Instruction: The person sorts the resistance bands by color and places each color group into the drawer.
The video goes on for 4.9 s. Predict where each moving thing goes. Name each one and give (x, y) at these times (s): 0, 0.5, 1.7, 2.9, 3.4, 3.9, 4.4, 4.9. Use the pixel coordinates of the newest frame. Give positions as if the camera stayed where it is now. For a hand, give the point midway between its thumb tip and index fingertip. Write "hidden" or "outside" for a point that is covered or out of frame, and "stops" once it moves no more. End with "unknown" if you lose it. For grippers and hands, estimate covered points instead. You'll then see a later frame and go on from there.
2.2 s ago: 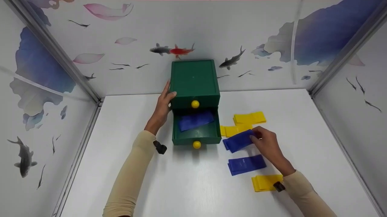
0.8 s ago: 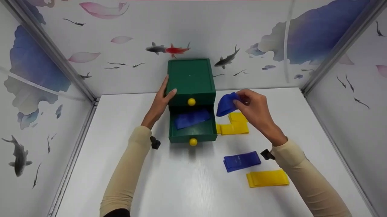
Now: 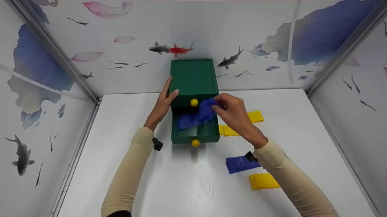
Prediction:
blue resistance band: (207, 110) (191, 119) (195, 125) stops
right hand: (215, 106) (197, 115) (206, 117) (237, 127) (249, 140) (256, 153) (258, 155) (259, 158)

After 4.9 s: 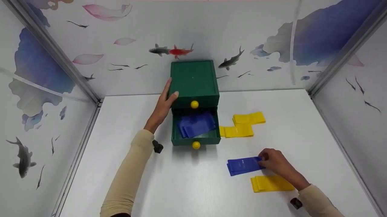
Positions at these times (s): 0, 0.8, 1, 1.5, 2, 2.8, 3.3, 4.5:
blue resistance band: (246, 165) (241, 157) (241, 152) (246, 130) (235, 119) (207, 119) (189, 127) (196, 128)
right hand: (260, 160) (254, 148) (254, 143) (257, 127) (249, 114) (212, 111) (192, 121) (207, 126)

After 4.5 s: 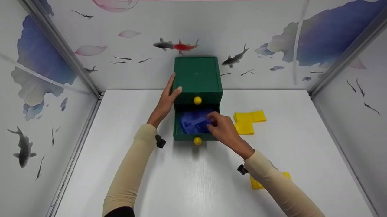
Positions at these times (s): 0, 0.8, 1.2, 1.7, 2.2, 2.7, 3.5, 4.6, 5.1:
green drawer with yellow knob: (197, 127) (197, 127) (197, 127) (197, 127) (197, 127) (197, 127) (198, 127) (198, 124) (199, 118)
right hand: (209, 122) (221, 124) (224, 132) (220, 143) (211, 152) (207, 152) (199, 146) (200, 138) (200, 129)

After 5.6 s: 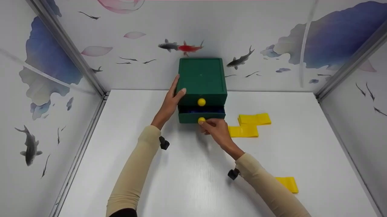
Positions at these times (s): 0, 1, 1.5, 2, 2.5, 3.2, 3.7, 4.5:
green drawer with yellow knob: hidden (196, 119) (196, 119) (196, 119) (200, 119) (200, 129) (201, 134) (200, 136)
right hand: (203, 123) (203, 115) (202, 118) (203, 125) (201, 123) (201, 139) (202, 150) (205, 158)

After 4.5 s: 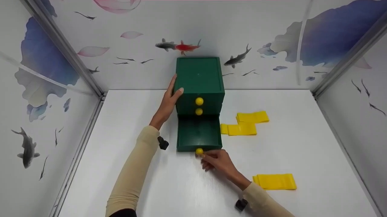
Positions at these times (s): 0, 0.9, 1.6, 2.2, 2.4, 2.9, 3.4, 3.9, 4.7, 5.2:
yellow resistance band: (275, 182) (275, 182) (275, 182) (275, 182) (274, 179) (276, 178) (269, 170) (261, 149) (244, 125) (218, 119)
right hand: (204, 156) (247, 154) (275, 163) (290, 175) (293, 176) (289, 174) (281, 159) (273, 143) (253, 122) (226, 115)

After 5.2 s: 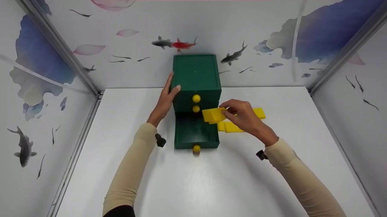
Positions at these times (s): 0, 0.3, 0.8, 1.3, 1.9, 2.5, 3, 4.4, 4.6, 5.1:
yellow resistance band: (214, 115) (201, 118) (185, 120) (187, 122) (195, 120) (198, 119) stops
right hand: (223, 112) (207, 114) (193, 115) (200, 116) (209, 115) (228, 112) (244, 116) (251, 125) stops

